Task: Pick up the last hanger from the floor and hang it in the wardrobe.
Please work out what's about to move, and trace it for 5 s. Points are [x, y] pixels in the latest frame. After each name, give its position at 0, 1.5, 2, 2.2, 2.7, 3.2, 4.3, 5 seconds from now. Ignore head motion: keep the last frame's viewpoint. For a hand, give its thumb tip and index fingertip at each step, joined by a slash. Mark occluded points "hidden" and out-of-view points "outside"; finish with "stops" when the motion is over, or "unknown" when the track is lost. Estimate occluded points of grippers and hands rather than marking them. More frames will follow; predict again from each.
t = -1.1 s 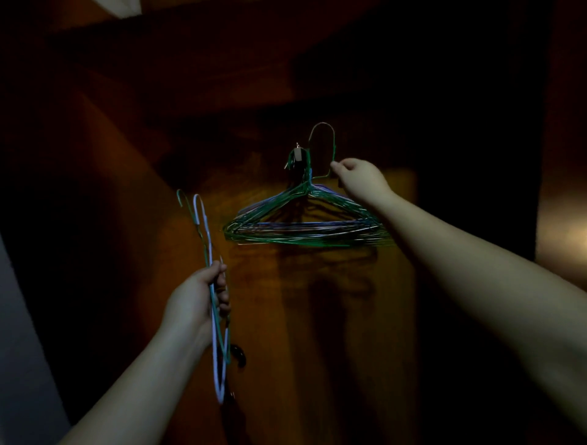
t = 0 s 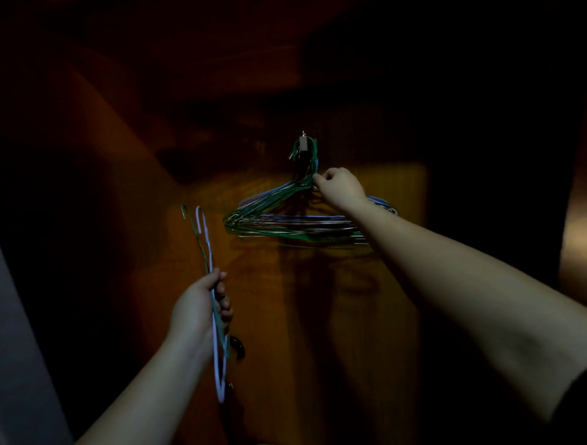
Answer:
pale lavender hanger: [215, 301] [193, 410] [212, 398] [242, 357] [319, 244] [332, 191] [311, 209] [312, 210]
green wire hanger: [216, 295] [185, 413] [192, 421] [186, 401] [173, 358] [187, 291] [207, 310] [204, 336]
left hand: [222, 270]/[227, 281] [197, 376]/[205, 388] [206, 381]/[220, 400] unknown
right hand: [312, 173]/[319, 185] [203, 335]/[211, 336] [224, 325]/[233, 338] [251, 293]/[256, 307] [333, 189]/[331, 213] [344, 139]/[345, 151] [312, 161]/[316, 173] [279, 220]/[284, 217]

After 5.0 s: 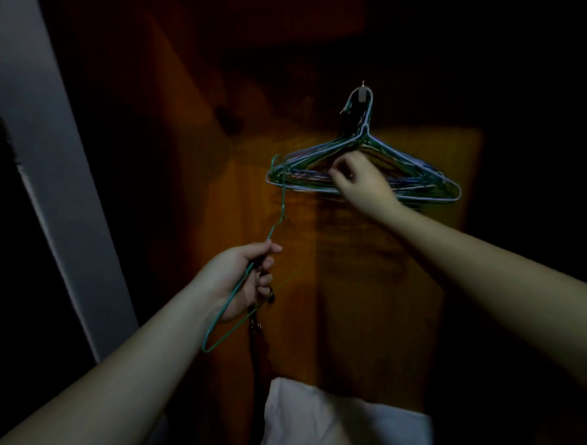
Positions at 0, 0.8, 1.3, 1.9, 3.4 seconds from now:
green wire hanger: [260, 266] [360, 255] [377, 171] [360, 178] [360, 174]
left hand: [272, 244]/[280, 251] [295, 257]/[301, 266] [302, 169]/[301, 175] [293, 175]/[291, 183] [321, 157]/[313, 145]
right hand: [331, 171]/[334, 170] [368, 202]/[375, 213] [384, 115]/[387, 128] [363, 129]/[367, 140] [375, 144]/[375, 138]

